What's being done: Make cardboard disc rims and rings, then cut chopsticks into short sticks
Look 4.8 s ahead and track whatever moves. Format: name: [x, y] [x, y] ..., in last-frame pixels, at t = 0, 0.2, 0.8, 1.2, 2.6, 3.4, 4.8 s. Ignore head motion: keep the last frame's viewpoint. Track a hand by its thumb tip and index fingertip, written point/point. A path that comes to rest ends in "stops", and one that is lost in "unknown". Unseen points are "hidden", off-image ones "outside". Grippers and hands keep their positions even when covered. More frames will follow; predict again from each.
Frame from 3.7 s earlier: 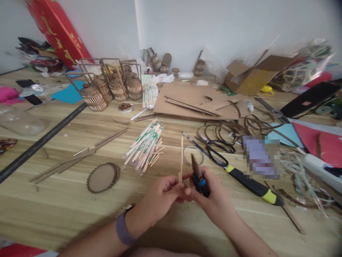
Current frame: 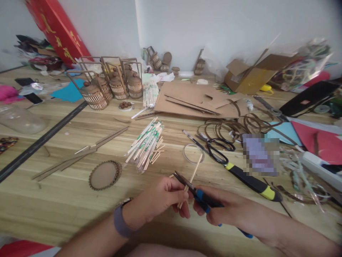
blue-handled pliers: [199, 194] [199, 194] [199, 196] [199, 196] [207, 182] [193, 178] [194, 176]
wooden chopstick pieces: [191, 181] [191, 181] [192, 182] [192, 180] [180, 156] [182, 181] [183, 179]
left hand: [195, 195]/[191, 207] [195, 194]/[191, 207] [194, 195]/[190, 208] [193, 193]/[193, 206] [172, 168]/[174, 177] [173, 186]/[177, 188] [175, 184]/[179, 190]
right hand: [212, 222]/[195, 209] [213, 223]/[192, 208] [214, 223]/[198, 211] [208, 219]/[196, 211] [203, 185]/[196, 182] [188, 178]/[192, 182] [189, 177]/[190, 179]

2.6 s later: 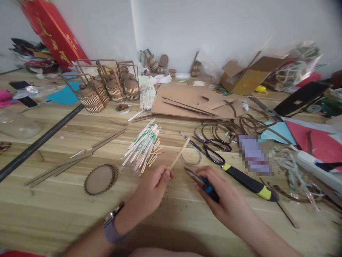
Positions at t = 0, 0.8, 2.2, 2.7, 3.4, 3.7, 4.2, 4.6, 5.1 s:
blue-handled pliers: [204, 183] [190, 180] [191, 178] [203, 180] [190, 186] [185, 180] [183, 180] [207, 192] [199, 198]
wooden chopstick pieces: [177, 158] [179, 183] [181, 181] [175, 175] [176, 185] [172, 170] [175, 171] [177, 175] [184, 187]
left hand: [169, 170]/[171, 180] [170, 189]/[175, 190] [172, 186]/[176, 192] [177, 174]/[178, 188] [183, 184]/[183, 200] [180, 171]/[180, 178] [182, 175]/[183, 180] [181, 178]/[181, 187] [191, 190]/[191, 202]
right hand: [200, 188]/[193, 184] [185, 180]/[189, 184] [186, 179]/[187, 181] [192, 180]/[191, 182] [187, 188]/[178, 173] [175, 186]/[179, 170] [174, 187]/[180, 168] [199, 197]/[194, 195] [197, 213]/[189, 210]

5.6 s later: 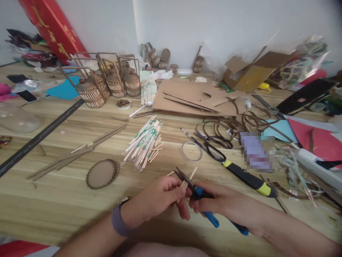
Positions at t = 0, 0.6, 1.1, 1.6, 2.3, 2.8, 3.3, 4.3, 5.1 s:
blue-handled pliers: [197, 191] [197, 192] [196, 191] [196, 189] [196, 188] [195, 185] [192, 173] [192, 180] [186, 176]
wooden chopstick pieces: [186, 183] [186, 185] [185, 184] [185, 181] [184, 181] [179, 170] [181, 179] [179, 183] [172, 172]
left hand: [193, 187]/[190, 199] [192, 189]/[191, 202] [191, 184]/[189, 198] [189, 181]/[190, 196] [191, 181]/[189, 193] [181, 171]/[182, 184] [179, 181]/[179, 189] [184, 173]/[184, 187] [181, 167]/[181, 177]
right hand: [195, 206]/[189, 205] [199, 209]/[192, 203] [192, 202]/[191, 203] [193, 205]/[189, 198] [193, 202]/[191, 198] [188, 193]/[187, 194] [189, 175]/[188, 173] [186, 183]/[185, 183] [171, 188]/[182, 171]

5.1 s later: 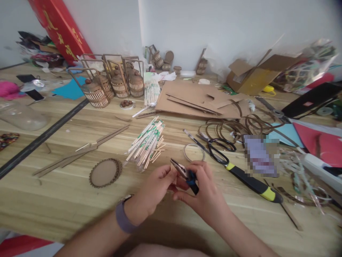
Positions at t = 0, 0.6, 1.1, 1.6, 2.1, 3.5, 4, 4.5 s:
blue-handled pliers: [189, 178] [190, 178] [184, 193] [182, 190] [195, 172] [174, 176] stops
wooden chopstick pieces: [174, 173] [173, 171] [173, 166] [172, 165] [179, 174] [174, 171] [172, 169] [171, 166]
curled cardboard strip: [239, 108] [239, 108] [239, 108] [239, 108] [239, 108] [239, 108] [239, 108] [262, 106]
left hand: [184, 169]/[183, 178] [180, 167]/[182, 175] [181, 167]/[179, 177] [181, 167]/[180, 176] [184, 173]/[184, 186] [184, 171]/[177, 181] [182, 169]/[177, 182] [181, 165]/[175, 178]
right hand: [173, 190]/[184, 173] [175, 188]/[185, 173] [195, 178]/[174, 187] [186, 197]/[173, 188] [194, 185]/[191, 164] unknown

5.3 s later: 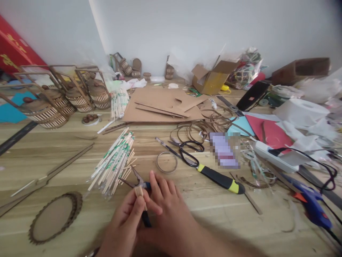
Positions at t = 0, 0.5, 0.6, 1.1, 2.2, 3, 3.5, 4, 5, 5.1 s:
blue-handled pliers: [144, 188] [167, 188] [171, 190] [174, 201] [178, 185] [180, 185] [182, 189] [184, 194] [181, 195] [181, 195]
wooden chopstick pieces: [139, 193] [145, 196] [146, 194] [157, 201] hidden hidden hidden hidden hidden hidden
left hand: [144, 193]/[147, 206] [149, 195]/[151, 212] [151, 193]/[154, 208] [152, 205]/[152, 215] [148, 207]/[149, 205] [145, 200]/[149, 199] stops
right hand: [132, 236]/[139, 188] [172, 213]/[157, 175] [177, 215]/[160, 181] [180, 217]/[168, 202] [181, 197]/[170, 187] [181, 200]/[173, 182] unknown

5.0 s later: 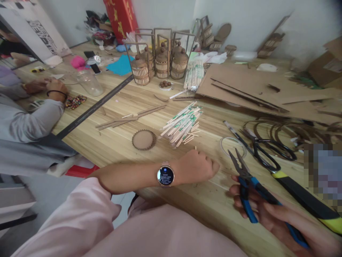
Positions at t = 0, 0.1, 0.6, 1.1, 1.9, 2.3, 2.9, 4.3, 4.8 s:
blue-handled pliers: [248, 183] [248, 183] [246, 183] [246, 183] [237, 185] [236, 186] [240, 190] [249, 179] [242, 169]
wooden chopstick pieces: hidden hidden hidden [224, 168] [223, 169] [223, 169] [227, 173] [224, 168] [212, 162]
left hand: [206, 165]/[206, 166] [206, 164]/[206, 165] [208, 165]/[210, 166] [227, 172]/[217, 180] [231, 172]/[221, 184] [231, 173]/[216, 185] [234, 176]/[218, 189] [234, 167]/[224, 181] [214, 163]/[204, 173]
right hand: [261, 200]/[240, 189] [260, 199]/[241, 188] [258, 199]/[240, 186] [254, 198]/[235, 183] [246, 208]/[223, 181] [244, 208]/[222, 182] [238, 210]/[221, 182] [233, 182]/[229, 182] [229, 169]/[226, 169]

